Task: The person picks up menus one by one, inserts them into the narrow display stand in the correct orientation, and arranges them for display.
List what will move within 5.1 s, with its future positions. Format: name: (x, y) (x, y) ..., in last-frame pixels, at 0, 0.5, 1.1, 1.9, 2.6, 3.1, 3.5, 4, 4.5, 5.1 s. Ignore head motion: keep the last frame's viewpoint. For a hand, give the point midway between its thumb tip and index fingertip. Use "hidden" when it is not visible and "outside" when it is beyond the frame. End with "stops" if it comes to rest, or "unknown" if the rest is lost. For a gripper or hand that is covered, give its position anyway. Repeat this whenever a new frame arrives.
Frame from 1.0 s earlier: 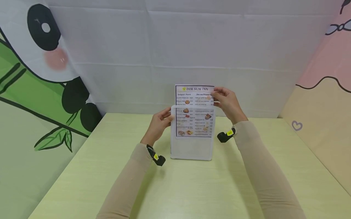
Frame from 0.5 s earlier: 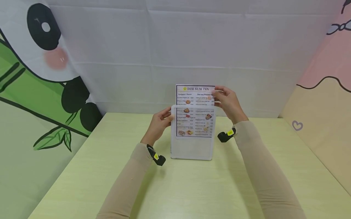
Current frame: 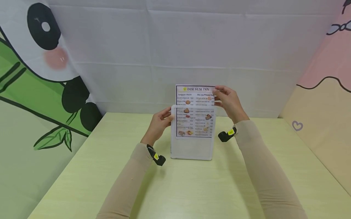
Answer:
dim sum menu sheet: (195, 112) (195, 113) (195, 115) (195, 115) (194, 117) (194, 119) (193, 120) (192, 122) stops
right hand: (207, 90) (207, 90) (206, 93) (206, 92) (205, 92) (205, 93) (205, 95) (204, 97) (204, 99) (205, 100)

